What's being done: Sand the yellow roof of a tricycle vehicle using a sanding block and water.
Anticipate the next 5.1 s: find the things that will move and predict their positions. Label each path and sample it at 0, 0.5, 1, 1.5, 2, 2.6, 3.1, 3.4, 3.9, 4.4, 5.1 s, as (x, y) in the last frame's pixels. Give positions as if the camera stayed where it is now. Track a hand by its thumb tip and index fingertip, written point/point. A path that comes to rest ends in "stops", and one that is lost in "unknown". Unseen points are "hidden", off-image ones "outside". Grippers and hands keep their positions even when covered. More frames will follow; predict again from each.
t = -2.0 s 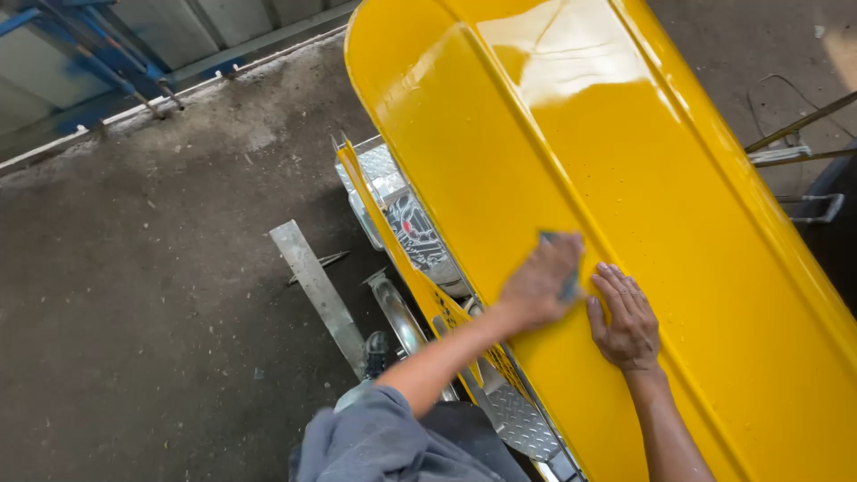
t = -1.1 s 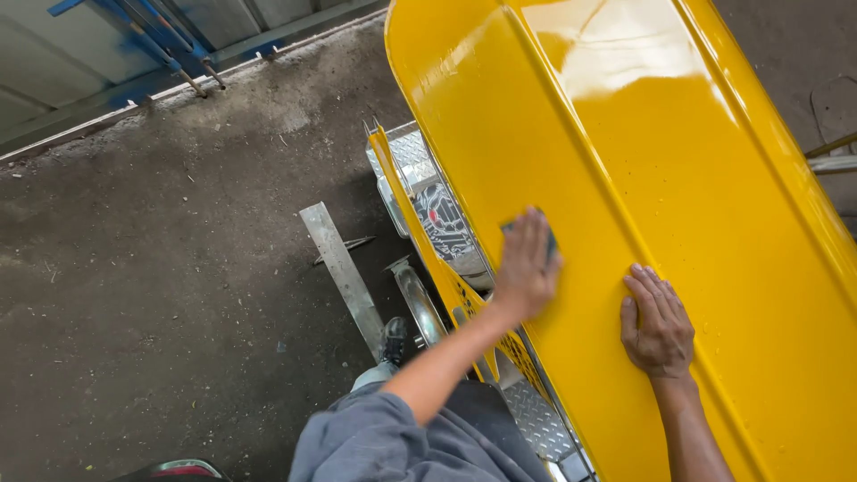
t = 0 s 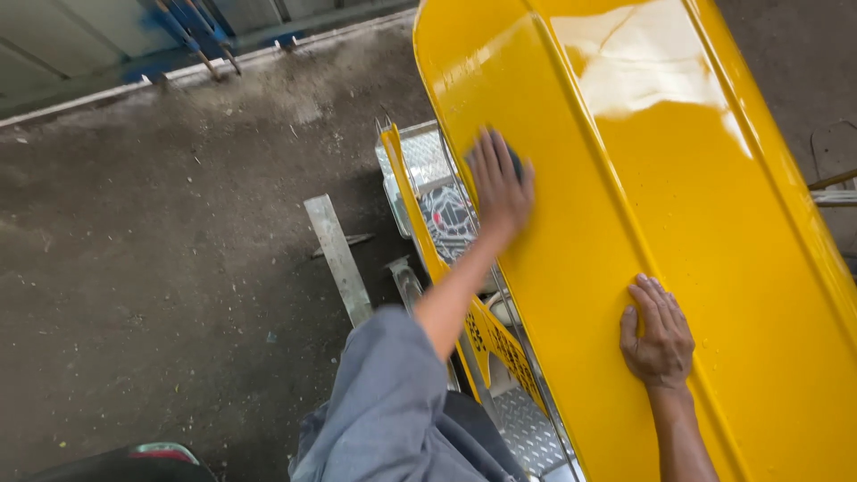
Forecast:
dark grey-green sandpaper: (497, 167) (523, 230) (531, 234) (584, 260) (533, 227) (466, 120) (432, 42) (465, 105) (438, 43) (443, 5) (457, 116)
left hand: (529, 158)/(494, 127) (558, 235)/(522, 198) (566, 249)/(535, 207) (599, 284)/(592, 236) (566, 246)/(540, 202) (496, 122)/(467, 84) (460, 45)/(434, 5) (484, 115)/(475, 67) (465, 56)/(445, 6) outside (482, 118)/(450, 78)
right hand: (633, 300)/(633, 281) (634, 300)/(635, 281) (631, 301)/(634, 282) (630, 300)/(633, 278) (634, 295)/(637, 275) (530, 199)/(553, 168) (511, 126)/(528, 102) (516, 118)/(531, 96) stops

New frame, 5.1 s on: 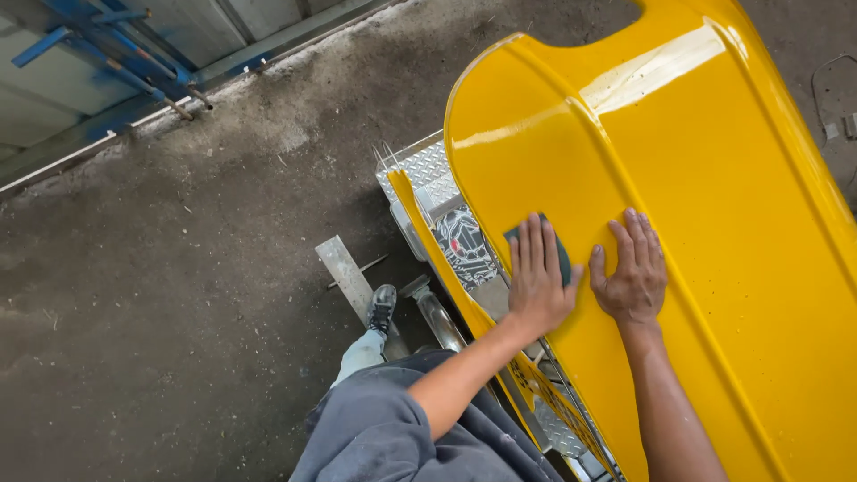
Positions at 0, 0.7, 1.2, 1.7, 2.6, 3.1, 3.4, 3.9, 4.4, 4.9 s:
dark grey-green sandpaper: (541, 250) (498, 189) (526, 229) (529, 246) (553, 152) (558, 214) (556, 153) (544, 174) (542, 214) (512, 154)
left hand: (568, 251)/(529, 211) (540, 197)/(494, 173) (562, 235)/(520, 208) (566, 248)/(524, 215) (588, 178)/(569, 134) (577, 232)/(571, 184) (586, 179)/(577, 124) (578, 194)/(560, 139) (566, 245)/(551, 191) (541, 177)/(512, 127)
right hand: (598, 249)/(613, 226) (602, 252)/(615, 230) (604, 253)/(618, 230) (608, 248)/(618, 227) (615, 257)/(624, 236) (618, 263)/(622, 246) stops

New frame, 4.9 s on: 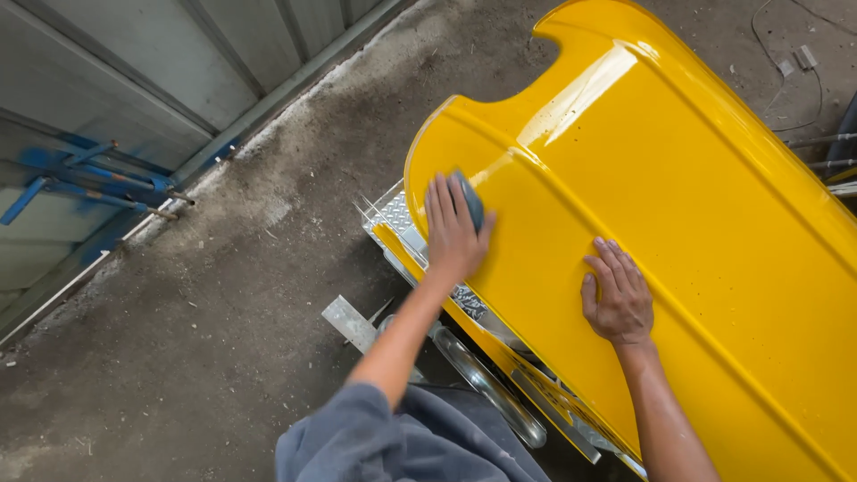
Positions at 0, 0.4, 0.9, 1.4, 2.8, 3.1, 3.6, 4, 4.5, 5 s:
dark grey-green sandpaper: (459, 204) (515, 285) (563, 277) (596, 326) (501, 278) (577, 367) (613, 381) (529, 278) (525, 233) (518, 228)
left hand: (493, 216)/(450, 180) (542, 311)/(516, 260) (585, 296)/(571, 252) (490, 251)/(477, 210) (458, 221)/(442, 181) (450, 207)/(426, 178) (451, 211)/(429, 181) (456, 213)/(431, 182) (457, 213)/(434, 182) (464, 219)/(440, 185)
right hand: (591, 276)/(592, 260) (590, 283)/(589, 267) (590, 294)/(590, 276) (582, 352)/(599, 365) (468, 291)/(491, 258) (542, 381)/(566, 354) (568, 391)/(603, 368) (496, 297)/(522, 264) (499, 251)/(517, 222) (476, 238)/(515, 211)

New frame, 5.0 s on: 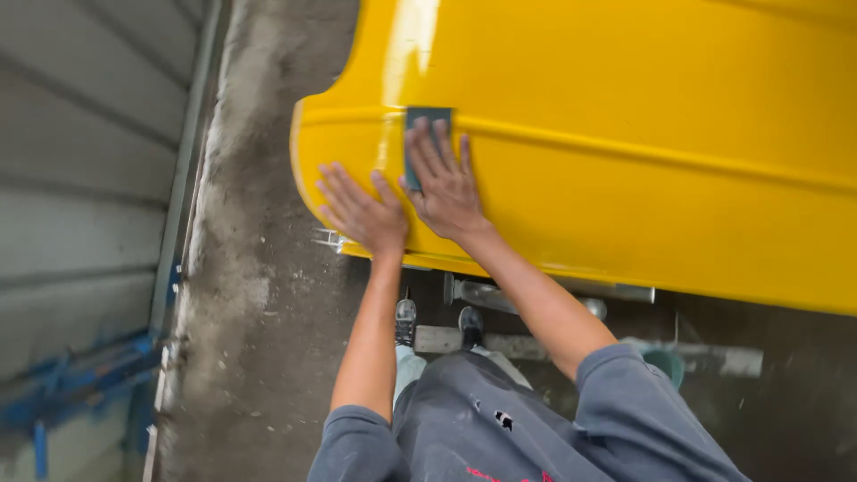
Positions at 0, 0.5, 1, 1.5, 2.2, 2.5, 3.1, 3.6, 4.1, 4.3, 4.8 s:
dark grey-green sandpaper: (428, 145) (545, 177) (643, 217) (591, 230) (766, 240) (669, 242) (831, 279) outside (803, 267) hidden hidden
left hand: (380, 174)/(337, 162) (425, 173)/(373, 148) (427, 170)/(377, 142) (420, 169)/(371, 144) (423, 171)/(373, 144) (427, 171)/(378, 145) (413, 159)/(365, 133) (576, 211)/(572, 161) (546, 216)/(542, 173) (553, 225)/(545, 178) (549, 220)/(542, 177)
right hand: (403, 182)/(413, 132) (494, 195)/(544, 163) (609, 209)/(678, 203) (570, 226)/(625, 214) (726, 220)/(782, 217) (644, 229)/(699, 219) (822, 254)/outside (841, 251)/outside (671, 234)/(720, 210) (731, 234)/(760, 238) (696, 213)/(707, 224)

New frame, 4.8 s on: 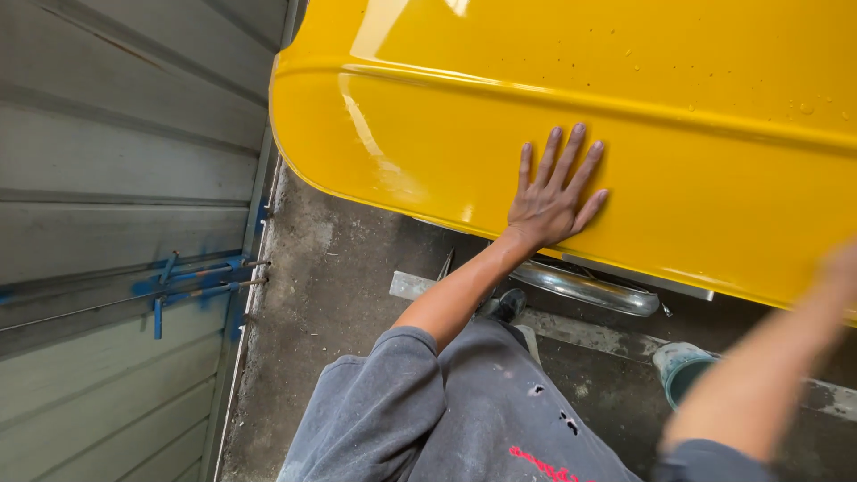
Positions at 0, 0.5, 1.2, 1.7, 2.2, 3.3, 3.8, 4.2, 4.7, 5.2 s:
left hand: (603, 194)/(597, 143) (600, 195)/(609, 151) (637, 186)/(645, 142) (646, 206)/(645, 148) (839, 225)/outside (838, 196)/outside outside outside outside outside
right hand: (819, 187)/(837, 201) outside (846, 235)/outside outside outside outside outside outside outside outside

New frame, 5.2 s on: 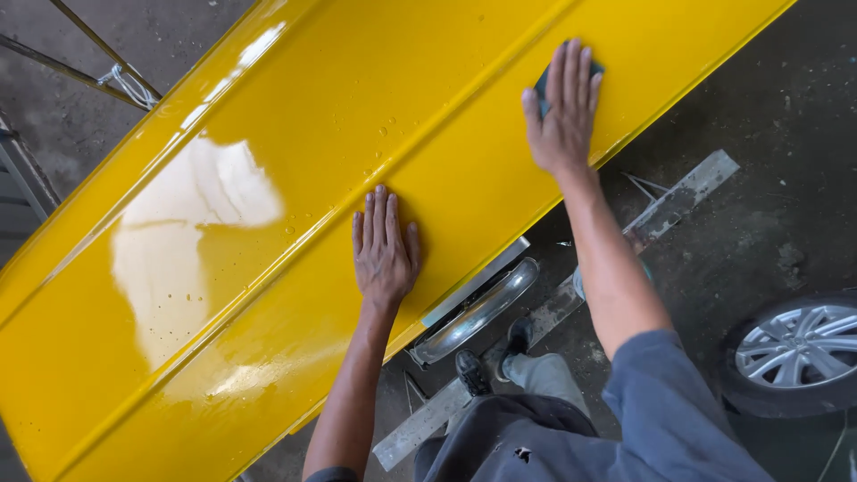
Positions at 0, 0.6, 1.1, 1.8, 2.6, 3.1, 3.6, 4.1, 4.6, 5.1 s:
dark grey-green sandpaper: (565, 86) (685, 299) (678, 313) (614, 304) (724, 353) (634, 247) (476, 62) (430, 112) (499, 21) outside
left hand: (410, 222)/(388, 192) (546, 216)/(491, 175) (717, 289)/(705, 248) (627, 308)/(618, 300) (683, 333)/(673, 341) (476, 71)/(474, 52) (375, 176)/(346, 122) (367, 174)/(343, 123) (363, 154)/(349, 104) (358, 157)/(350, 107)
right hand: (527, 93)/(562, 47) (702, 313)/(703, 308) (669, 314)/(664, 302) (617, 303)/(611, 306) (726, 350)/(729, 346) (570, 59)/outside (434, 83)/(463, 22) (400, 142)/(415, 80) (460, 33)/outside outside

